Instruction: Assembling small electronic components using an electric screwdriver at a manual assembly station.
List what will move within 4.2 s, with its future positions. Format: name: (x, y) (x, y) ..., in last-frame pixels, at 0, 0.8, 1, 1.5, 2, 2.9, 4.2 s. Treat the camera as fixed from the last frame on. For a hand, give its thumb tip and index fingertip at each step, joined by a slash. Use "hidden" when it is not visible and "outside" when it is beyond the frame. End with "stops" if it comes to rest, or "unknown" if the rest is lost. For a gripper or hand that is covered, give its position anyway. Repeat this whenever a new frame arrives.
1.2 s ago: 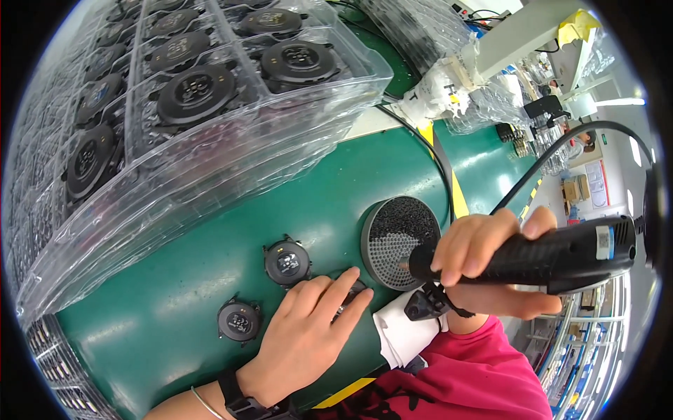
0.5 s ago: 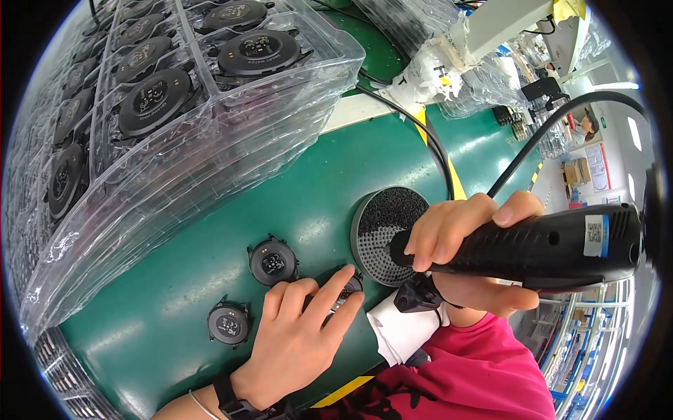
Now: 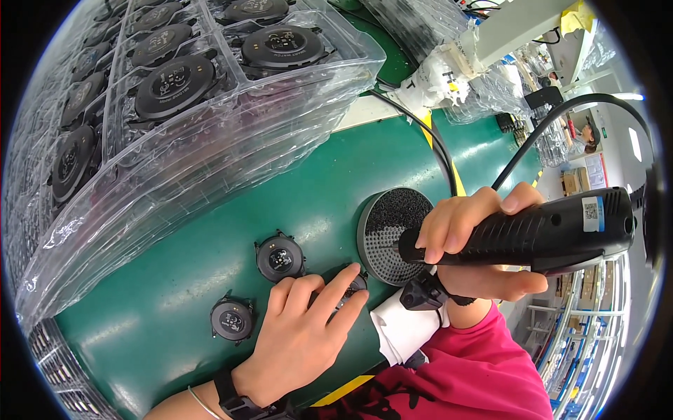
black electric screwdriver: (523, 235) (508, 282) (496, 312) (494, 328) (520, 227) (515, 269) (498, 282)
left hand: (339, 319)/(357, 296) (335, 321)/(355, 297) (334, 321)/(353, 298) (333, 327)/(349, 300) (335, 316)/(362, 286) (330, 314)/(354, 289) (344, 311)/(347, 285)
right hand: (543, 311)/(508, 201) (526, 355)/(506, 249) (495, 389)/(491, 285) (490, 398)/(476, 297) (548, 301)/(505, 193) (554, 335)/(529, 233) (525, 349)/(505, 250)

